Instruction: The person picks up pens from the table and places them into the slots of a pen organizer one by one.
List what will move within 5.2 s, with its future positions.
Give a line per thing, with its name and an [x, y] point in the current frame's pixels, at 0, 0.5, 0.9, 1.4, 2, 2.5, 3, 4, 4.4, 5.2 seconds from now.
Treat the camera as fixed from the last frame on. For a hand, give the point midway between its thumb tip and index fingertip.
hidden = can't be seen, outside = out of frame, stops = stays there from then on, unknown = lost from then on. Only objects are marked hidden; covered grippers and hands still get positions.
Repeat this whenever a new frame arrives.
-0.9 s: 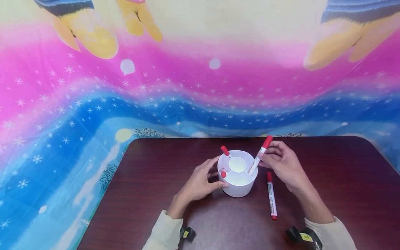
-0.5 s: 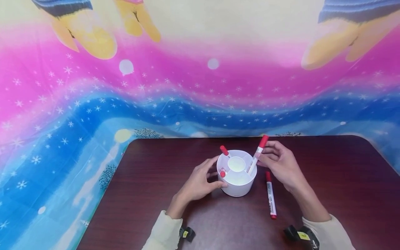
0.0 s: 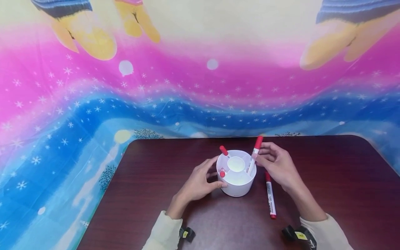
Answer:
white marker with red cap: [254, 156] [227, 153] stops
white marker with red cap: [271, 195] [271, 195] [271, 195] [271, 195] [271, 195] [271, 195] [271, 195] [273, 195] [274, 190] [275, 181]
right hand: [257, 151] [259, 149] [269, 150] [276, 160] [279, 167] [278, 175] [275, 181] [272, 185] [275, 179] [277, 171]

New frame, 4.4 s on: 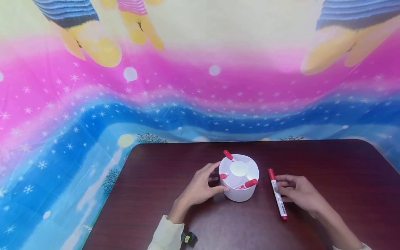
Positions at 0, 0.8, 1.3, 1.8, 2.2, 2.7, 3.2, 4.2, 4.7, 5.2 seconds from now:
white marker with red cap: [277, 194] [277, 185] [276, 169] [270, 157] [270, 155] [266, 157] [264, 157] [260, 159] [257, 160] [252, 165]
right hand: [278, 184] [280, 175] [280, 160] [275, 149] [275, 148] [271, 151] [268, 152] [263, 154] [261, 154] [259, 155]

